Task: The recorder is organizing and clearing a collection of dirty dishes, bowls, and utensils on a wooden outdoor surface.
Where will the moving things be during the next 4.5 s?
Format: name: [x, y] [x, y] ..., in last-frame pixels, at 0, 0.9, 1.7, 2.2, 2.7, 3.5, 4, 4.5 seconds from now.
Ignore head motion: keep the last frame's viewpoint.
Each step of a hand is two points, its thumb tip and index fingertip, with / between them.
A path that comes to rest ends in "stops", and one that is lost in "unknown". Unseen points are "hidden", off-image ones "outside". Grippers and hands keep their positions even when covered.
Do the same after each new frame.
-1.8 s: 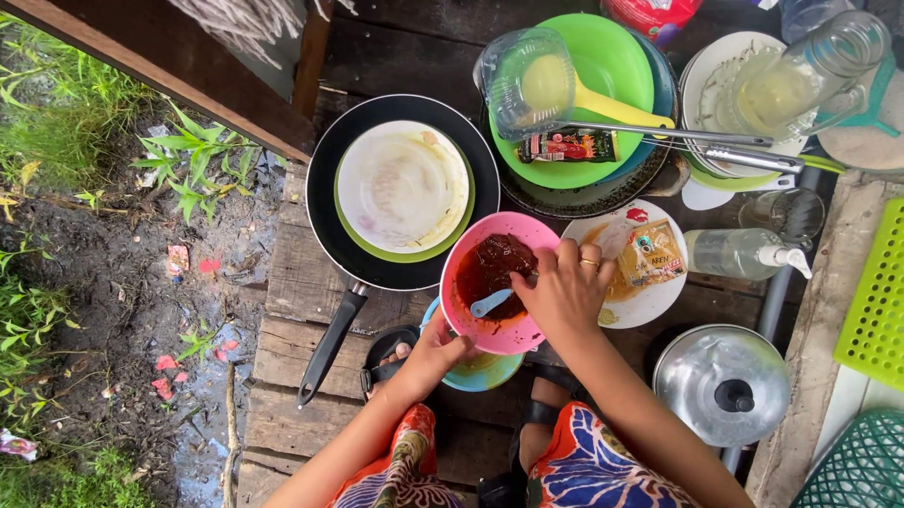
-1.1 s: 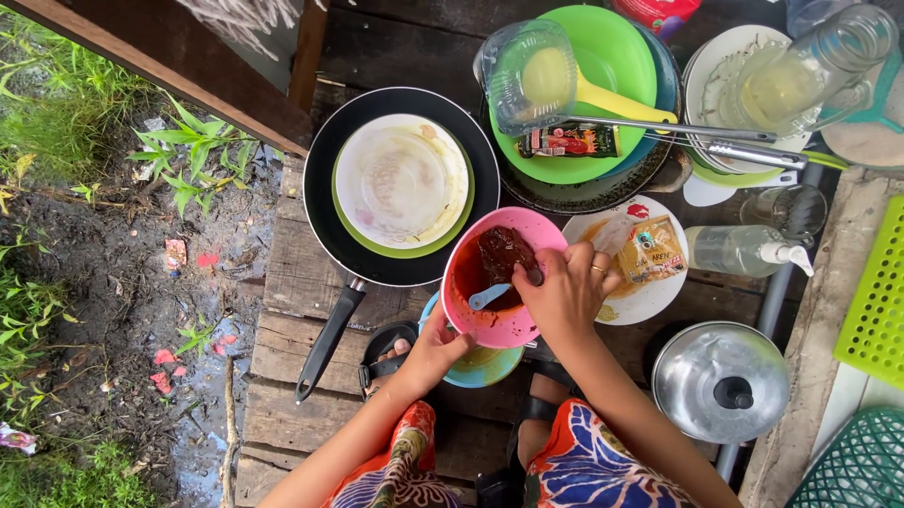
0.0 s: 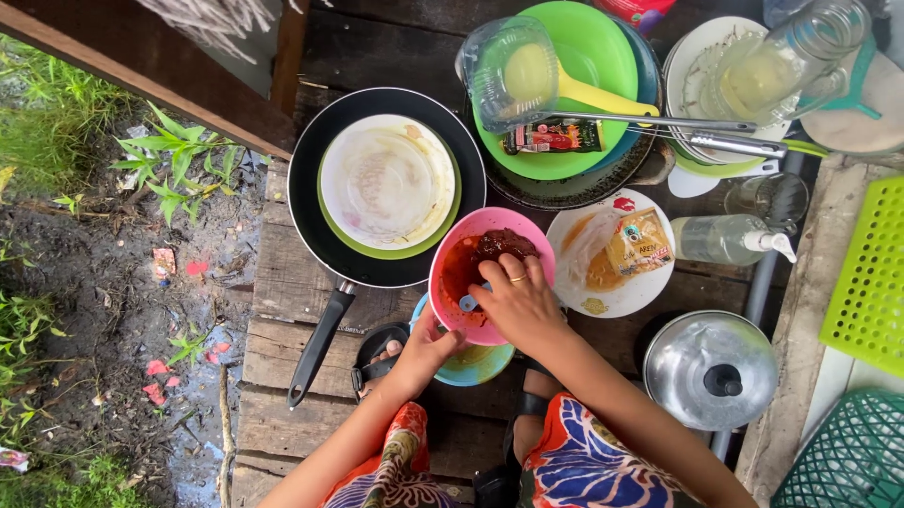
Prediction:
pink plastic bowl: [490, 275] [486, 269] [488, 267] [413, 222] [435, 234] [457, 247] [428, 226] [456, 163]
small blue plastic spoon: [470, 301] [518, 283] [605, 244] [613, 242] [613, 242] [616, 242] [515, 278] [515, 278]
light blue bowl with spoons: [463, 346] [463, 346] [463, 346] [470, 327] [519, 280] stops
small round pale food scrap: hidden [511, 278] [511, 278] [454, 225] [474, 240] [489, 254] [466, 231] [495, 174]
left hand: [464, 333]/[454, 285] [459, 323]/[456, 289] [459, 323]/[456, 289] [401, 286]/[397, 257] [417, 296]/[414, 265] [433, 306]/[430, 271] [410, 283]/[410, 255] [424, 217]/[429, 187]
right hand: [484, 300]/[477, 290] [525, 290]/[540, 275] [605, 267]/[632, 246] [507, 313]/[513, 301] [555, 282]/[557, 270] [606, 261]/[617, 255] [576, 267]/[581, 251] [647, 58]/[659, 17]

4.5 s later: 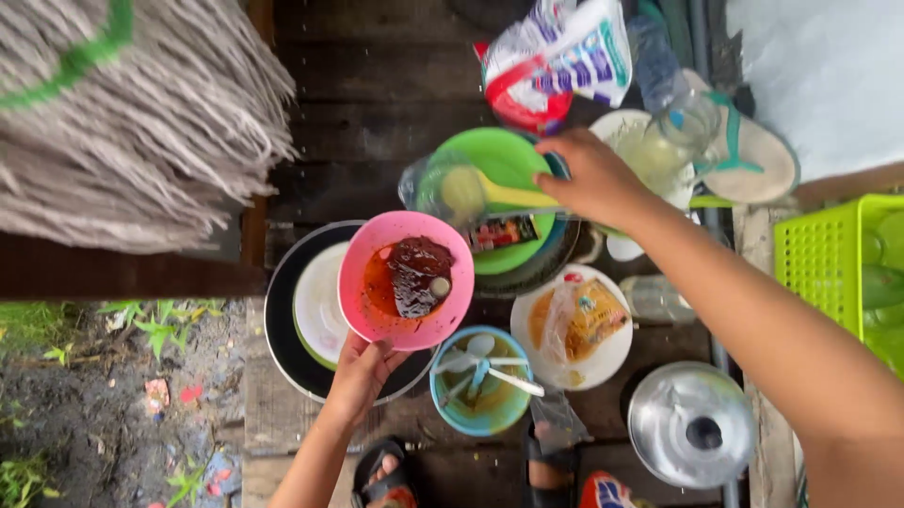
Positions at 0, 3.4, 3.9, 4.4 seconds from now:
pink plastic bowl: [405, 281] hidden hidden [343, 353]
small round pale food scrap: [439, 286] hidden hidden [397, 346]
right hand: [538, 182]/[540, 149] outside outside outside

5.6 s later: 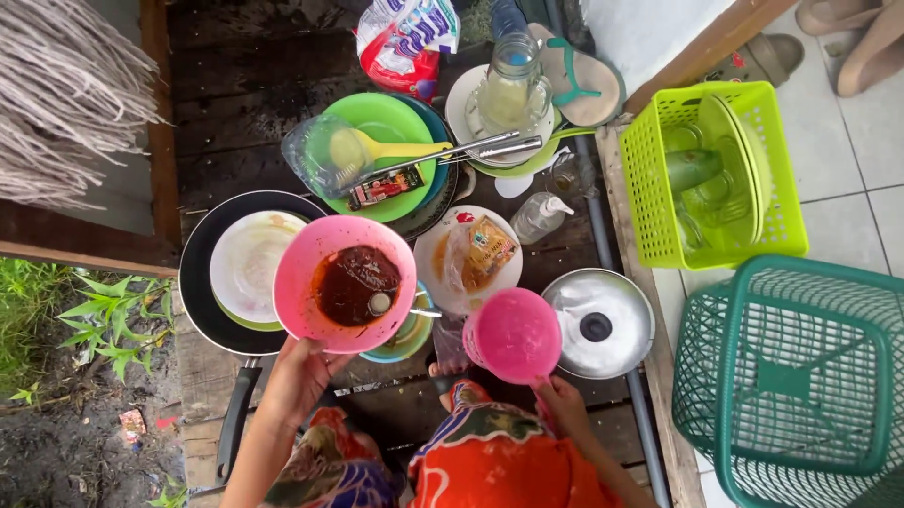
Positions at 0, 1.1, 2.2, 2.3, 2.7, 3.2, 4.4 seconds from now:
pink plastic bowl: [345, 284] [435, 281] [425, 285] [425, 283] [432, 280] [419, 277] [418, 249]
small round pale food scrap: [379, 302] [450, 299] [443, 297] [442, 295] [447, 292] hidden hidden
left hand: [322, 342]/[327, 307] [403, 323]/[409, 297] [403, 333]/[404, 302] [403, 330]/[402, 301] [411, 332]/[403, 295] [406, 327]/[399, 296] [393, 307]/[367, 253]
right hand: [535, 381]/[538, 395] [538, 349]/[545, 333] [518, 328]/[523, 319] [503, 324]/[506, 315] [442, 308]/[448, 297] [467, 283]/[471, 278] [433, 253]/[452, 203]

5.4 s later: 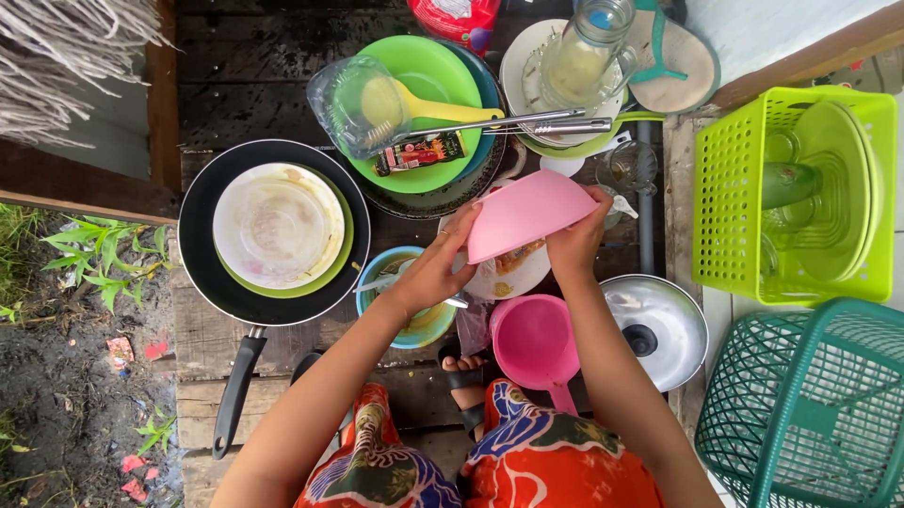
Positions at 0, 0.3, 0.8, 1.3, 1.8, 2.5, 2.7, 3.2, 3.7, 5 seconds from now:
pink plastic bowl: [530, 216] [540, 227] [552, 254] [506, 233] [463, 236] [467, 242] [472, 244] [466, 244] stops
left hand: [474, 265]/[478, 202] [478, 271]/[489, 215] [467, 264]/[501, 254] [468, 278]/[455, 211] [444, 284]/[435, 248] [446, 288]/[440, 253] [448, 292]/[442, 256] [444, 289]/[441, 261] stops
right hand: [548, 204]/[585, 190] [563, 202]/[588, 198] [592, 213]/[617, 227] [523, 227]/[566, 182] [539, 325]/[528, 324] [547, 310]/[530, 304] [565, 292]/[541, 286] [555, 282]/[528, 280] [544, 314]/[532, 310] [535, 347]/[530, 324]

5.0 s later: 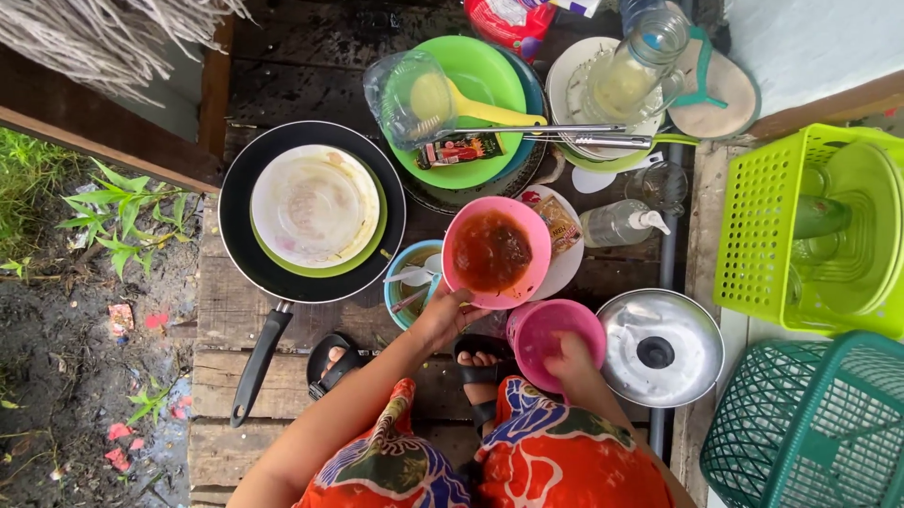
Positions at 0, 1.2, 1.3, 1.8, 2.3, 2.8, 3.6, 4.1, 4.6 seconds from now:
pink plastic bowl: [496, 253] [501, 269] [500, 267] [338, 143] [248, 65] [244, 88] [250, 88] [243, 92] [243, 92]
clear plastic container: [410, 99] [410, 99] [410, 99] [410, 99] [410, 99] [410, 99] [410, 99] [420, 123] [437, 137]
left hand: [471, 295]/[471, 267] [472, 307]/[463, 265] [472, 308]/[472, 274] [317, 193]/[326, 178] [259, 121]/[249, 94] [236, 132]/[235, 116] [255, 135]/[192, 109] [408, 138]/[376, 139] [429, 169]/[388, 146]
right hand: [548, 359]/[545, 336] [575, 322]/[549, 312] [573, 315]/[557, 306] [578, 351]/[581, 332] [559, 380]/[569, 350] [558, 373]/[564, 345] [558, 369]/[555, 350] [530, 254]/[529, 237] [508, 229]/[510, 208]

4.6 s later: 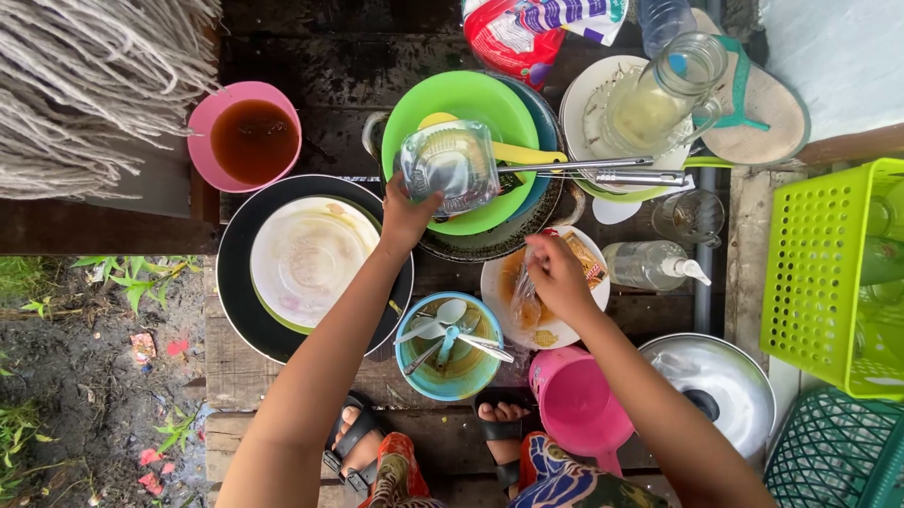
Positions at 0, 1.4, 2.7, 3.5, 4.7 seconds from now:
clear plastic container: [449, 168] [565, 283] [562, 292] [560, 297] [560, 303]
black and red sauce packet: [494, 189] [494, 189] [497, 235] [516, 298] [517, 287]
green plastic dish: [460, 152] [460, 152] [460, 152] [460, 152] [435, 183]
yellow ladle and metal-handled spatula: [503, 157] [503, 157] [503, 157] [503, 157] [561, 141]
left hand: [442, 198]/[396, 175] [447, 275]/[449, 240] [467, 290]/[467, 248] [500, 351]/[519, 326] [424, 236]/[415, 233]
right hand: [529, 261]/[530, 238] [602, 292]/[611, 267] [551, 310]/[551, 292] [526, 252]/[527, 231] [591, 212]/[606, 199]

